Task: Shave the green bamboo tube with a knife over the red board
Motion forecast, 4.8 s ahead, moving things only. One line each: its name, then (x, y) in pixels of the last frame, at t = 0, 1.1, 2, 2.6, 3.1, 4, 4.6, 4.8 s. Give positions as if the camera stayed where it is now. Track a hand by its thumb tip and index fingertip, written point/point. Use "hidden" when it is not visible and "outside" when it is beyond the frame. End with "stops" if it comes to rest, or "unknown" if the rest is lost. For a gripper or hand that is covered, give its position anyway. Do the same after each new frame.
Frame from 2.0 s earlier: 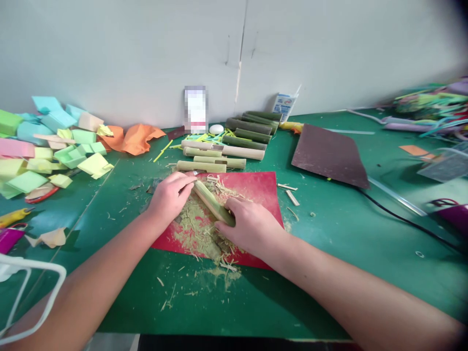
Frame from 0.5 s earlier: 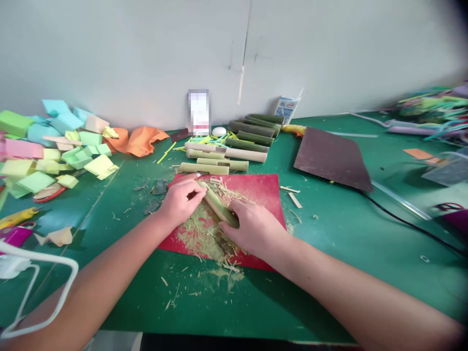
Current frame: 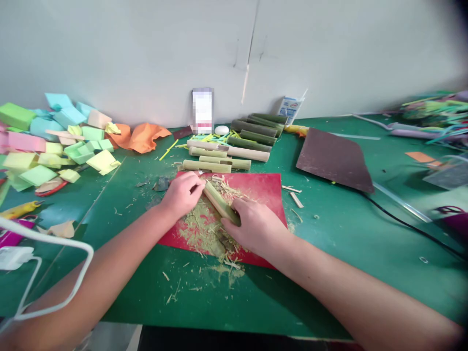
left hand: (208, 190)/(205, 197) (214, 201)/(213, 205) (213, 199)/(211, 207) (210, 193)/(208, 199) (207, 192)/(205, 198) (208, 191)/(205, 197) (213, 200)/(212, 206) (214, 200)/(212, 206)

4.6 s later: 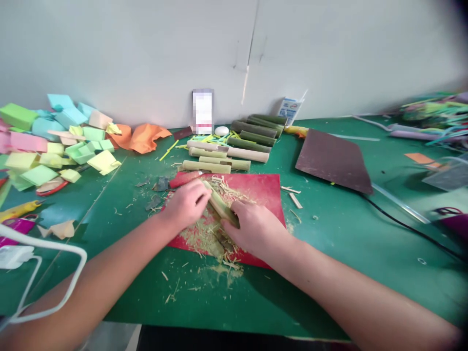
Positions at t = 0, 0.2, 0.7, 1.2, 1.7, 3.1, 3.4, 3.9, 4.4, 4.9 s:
left hand: (213, 199)/(211, 206) (214, 200)/(212, 206) (208, 192)/(207, 198) (209, 193)/(207, 199) (207, 191)/(203, 197) (207, 192)/(204, 200) (200, 186)/(199, 190) (204, 192)/(200, 198) (202, 191)/(202, 194) (207, 195)/(205, 203)

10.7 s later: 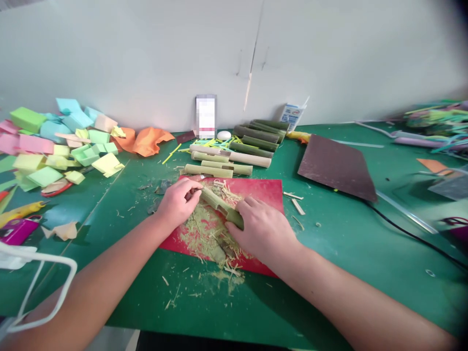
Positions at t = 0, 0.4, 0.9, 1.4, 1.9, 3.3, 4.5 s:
left hand: (199, 192)/(202, 188) (208, 201)/(209, 206) (211, 203)/(210, 209) (207, 198)/(206, 205) (213, 207)/(211, 213) stops

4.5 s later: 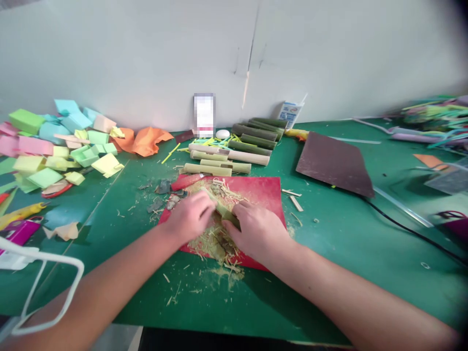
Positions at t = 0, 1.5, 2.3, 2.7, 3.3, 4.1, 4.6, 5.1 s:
left hand: (211, 201)/(211, 206) (213, 207)/(214, 211) (200, 189)/(202, 190) (203, 190)/(205, 192) (209, 194)/(209, 198) (208, 195)/(208, 201) (212, 198)/(212, 203) (198, 178)/(198, 184)

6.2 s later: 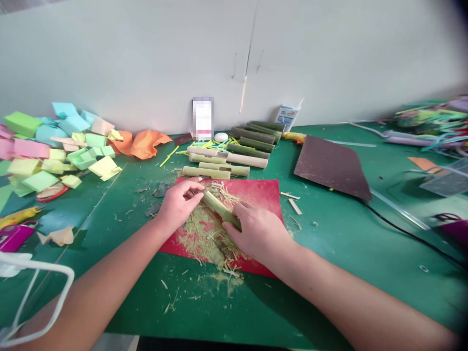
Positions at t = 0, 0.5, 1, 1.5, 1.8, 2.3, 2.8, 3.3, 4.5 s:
left hand: (202, 195)/(204, 189) (196, 190)/(201, 184) (203, 198)/(204, 192) (204, 198)/(204, 192) (203, 194)/(206, 194) (204, 197)/(205, 193) (208, 199)/(206, 205) (209, 200)/(207, 207) (213, 205)/(211, 210)

